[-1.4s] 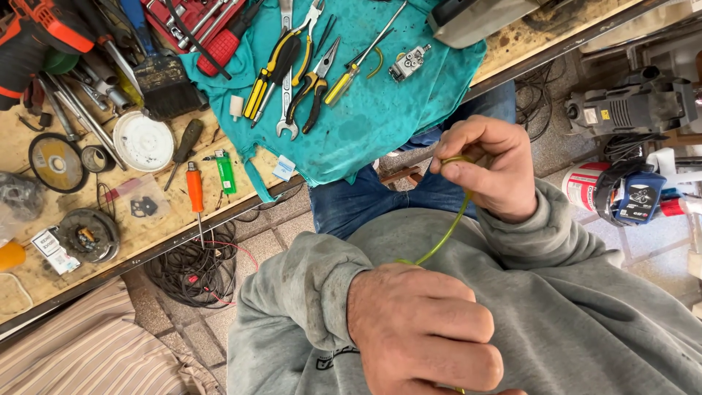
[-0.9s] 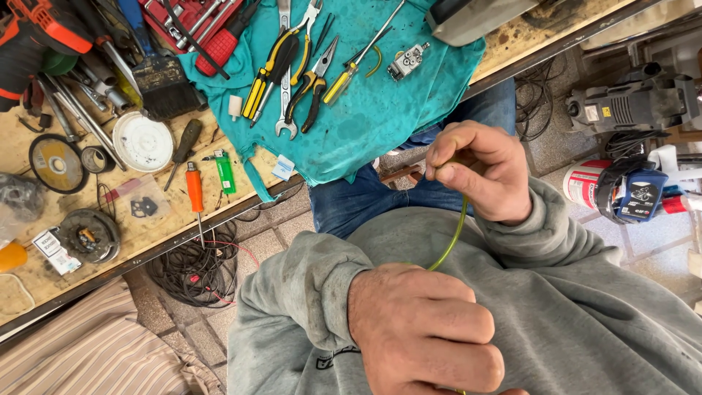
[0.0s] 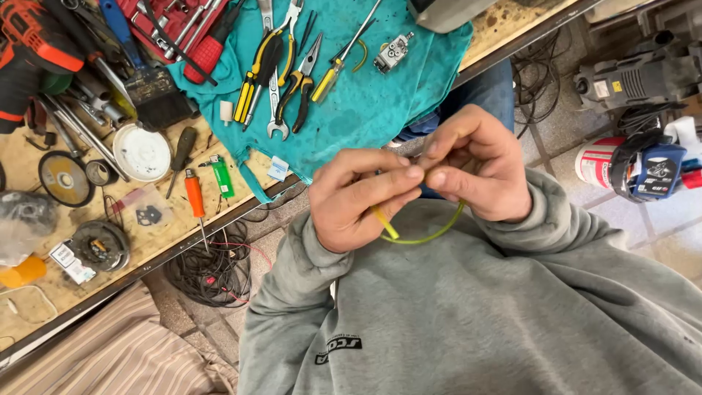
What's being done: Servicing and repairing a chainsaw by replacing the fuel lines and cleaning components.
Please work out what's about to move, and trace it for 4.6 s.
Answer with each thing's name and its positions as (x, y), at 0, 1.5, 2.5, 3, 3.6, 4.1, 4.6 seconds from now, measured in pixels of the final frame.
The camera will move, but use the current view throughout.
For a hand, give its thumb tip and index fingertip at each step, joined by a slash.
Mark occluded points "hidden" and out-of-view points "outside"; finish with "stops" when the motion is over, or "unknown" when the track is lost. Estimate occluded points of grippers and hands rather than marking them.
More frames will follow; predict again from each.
long yellow-green fuel line: (422, 240) (412, 253) (484, 72) (426, 71) (465, 163) (434, 147) (399, 105)
needle-nose pliers with black and yellow handles: (301, 80) (301, 80) (264, 80) (252, 107) (408, 59) (415, 51) (433, 52)
left hand: (420, 190)/(413, 171) (393, 168)/(394, 157) (270, 115)/(254, 74) (274, 135)/(265, 104) (379, 39)/outside (399, 20)/outside (421, 41)/outside
right hand: (438, 173)/(442, 151) (418, 172)/(414, 166) (489, 144)/(473, 125) (481, 116)/(473, 69) (498, 101)/(498, 76) (499, 93)/(493, 79) (498, 92)/(499, 73)

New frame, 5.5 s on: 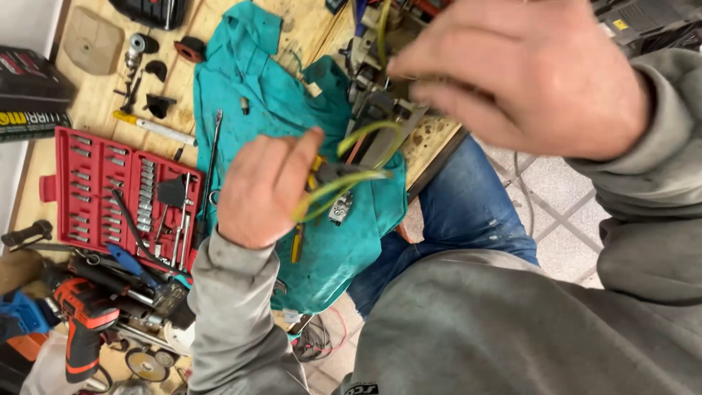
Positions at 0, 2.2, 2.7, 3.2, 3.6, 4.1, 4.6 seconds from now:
long yellow-green fuel line: (313, 206) hidden (235, 152) (241, 148) (251, 150) (263, 152) (257, 167)
needle-nose pliers with black and yellow handles: (324, 172) hidden (223, 117) (242, 97) (248, 100) (256, 103) (259, 110)
short dark yellow fuel line: (382, 33) (382, 33) (382, 33) (382, 33) (406, 100) (442, 163) (400, 137)
right hand: (420, 96)/(403, 68) (302, 228)/(277, 215) (302, 234)/(260, 221) (359, 92)/(299, 61) (351, 102)/(368, 84) (383, 120)/(351, 83) (380, 122)/(405, 99)

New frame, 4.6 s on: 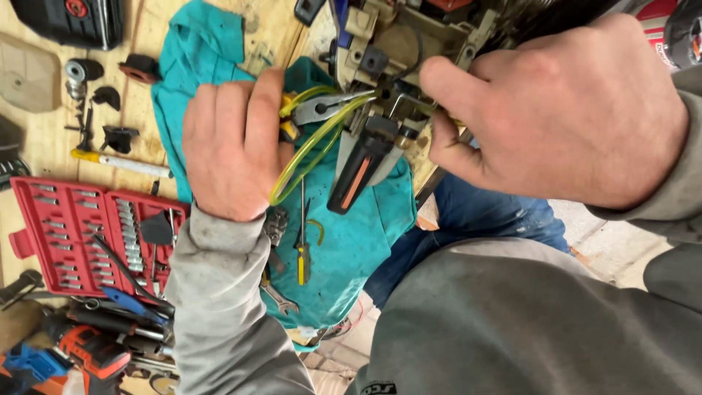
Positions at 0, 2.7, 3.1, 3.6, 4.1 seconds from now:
long yellow-green fuel line: (291, 176) (415, 170) (422, 146) (389, 137) (389, 122)
short dark yellow fuel line: (430, 111) (497, 136) (495, 129) (488, 131) (473, 123)
left hand: (276, 129)/(272, 71) (270, 131)/(273, 119) (276, 132)/(279, 124) (313, 109)/(320, 104) (317, 109)/(327, 112)
right hand: (443, 115)/(478, 85) (512, 123)/(507, 115) (511, 121)/(506, 110) (517, 120)/(508, 115) (498, 114)/(487, 107)

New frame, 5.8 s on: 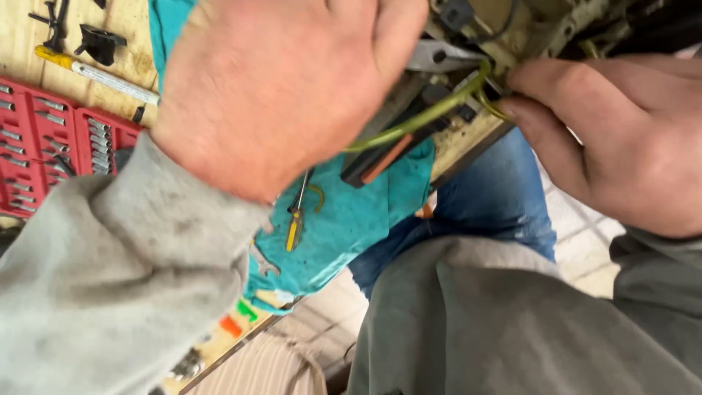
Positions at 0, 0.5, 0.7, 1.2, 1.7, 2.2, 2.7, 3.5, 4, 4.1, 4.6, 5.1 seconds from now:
long yellow-green fuel line: hidden (452, 72) (450, 70) (459, 49) (460, 26) (454, 41) (449, 20) (438, 31) (444, 40) (451, 42) (510, 83) (502, 32)
needle-nose pliers with black and yellow handles: hidden (443, 15) (449, 11) outside outside outside outside outside outside outside (479, 5) outside
short dark yellow fuel line: (494, 110) (484, 91) (486, 89) (498, 75) (495, 61) (497, 72) (500, 66) (498, 74) (497, 83) (500, 87) (517, 89) (497, 88)
right hand: (510, 113)/(525, 81) (511, 92)/(529, 40) (506, 86)/(524, 37) (522, 68)/(536, 21) (523, 60)/(538, 16) (525, 60)/(539, 16) (537, 38)/(543, 16) (536, 47)/(544, 31) (523, 58)/(543, 31) (521, 58)/(544, 27) (525, 75)/(550, 35) (522, 71)/(532, 31)

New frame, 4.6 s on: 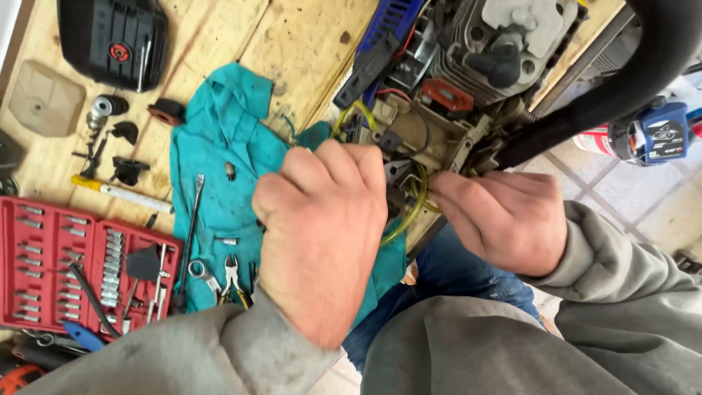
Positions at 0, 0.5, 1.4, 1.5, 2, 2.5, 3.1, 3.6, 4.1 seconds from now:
long yellow-green fuel line: (406, 222) (399, 194) (392, 200) (397, 197) (385, 224) (292, 227) (325, 208) (366, 187) (385, 173)
needle-nose pliers with black and yellow handles: (392, 172) (383, 165) (380, 171) (384, 168) (336, 172) (276, 178) (281, 154) (285, 158) (311, 160)
short dark yellow fuel line: (431, 205) (421, 204) (417, 206) (418, 203) (423, 187) (399, 175) (413, 183) (409, 179) (413, 172)
left hand: (326, 175)/(318, 171) (310, 174)/(311, 171) (315, 178)/(310, 180) (318, 186)/(309, 186) (309, 176)/(302, 187) (231, 177)/(197, 100) (239, 147)/(208, 133) (310, 102)/(264, 124) (308, 116)/(291, 90)
right hand: (435, 196)/(439, 177) (435, 190)/(431, 172) (431, 183)/(424, 176) (433, 181)/(426, 176) (443, 177)/(436, 169) (408, 167)/(417, 154) (428, 169)/(435, 156) (428, 169)/(432, 150) (427, 161)/(433, 142)

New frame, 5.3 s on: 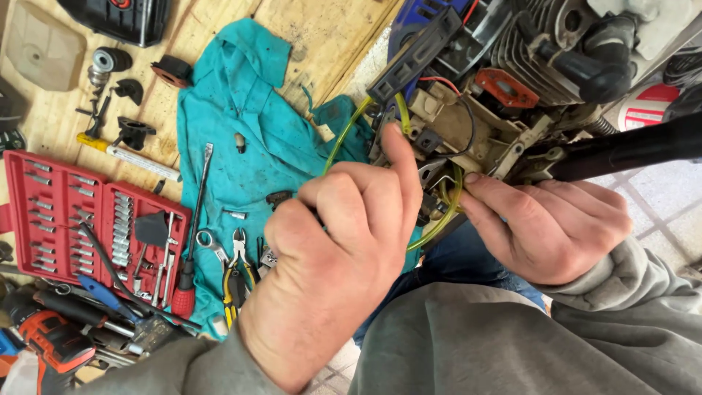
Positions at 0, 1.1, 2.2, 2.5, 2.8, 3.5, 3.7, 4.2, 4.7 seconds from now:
long yellow-green fuel line: (437, 228) (443, 217) (421, 223) (426, 224) (431, 213) (444, 209) (444, 202) (421, 198) (426, 195)
needle-nose pliers with black and yellow handles: (426, 173) (430, 167) (335, 181) (420, 164) (422, 162) (425, 164) (422, 159) (409, 163) (413, 155)
left hand: (348, 178)/(376, 122) (357, 184)/(368, 105) (341, 150)/(380, 94) (350, 163)/(358, 131) (340, 162)/(345, 137) (341, 185)/(332, 159) (341, 186)/(322, 172) (330, 168)/(321, 151) (324, 160)/(328, 144)
right hand: (465, 187)/(482, 173) (461, 182)/(482, 169) (464, 181)/(481, 168) (465, 181)/(478, 167) (463, 179)/(478, 166) (464, 178)/(483, 164) (469, 182)/(485, 163) (466, 184)/(483, 163) (473, 178)/(489, 157)

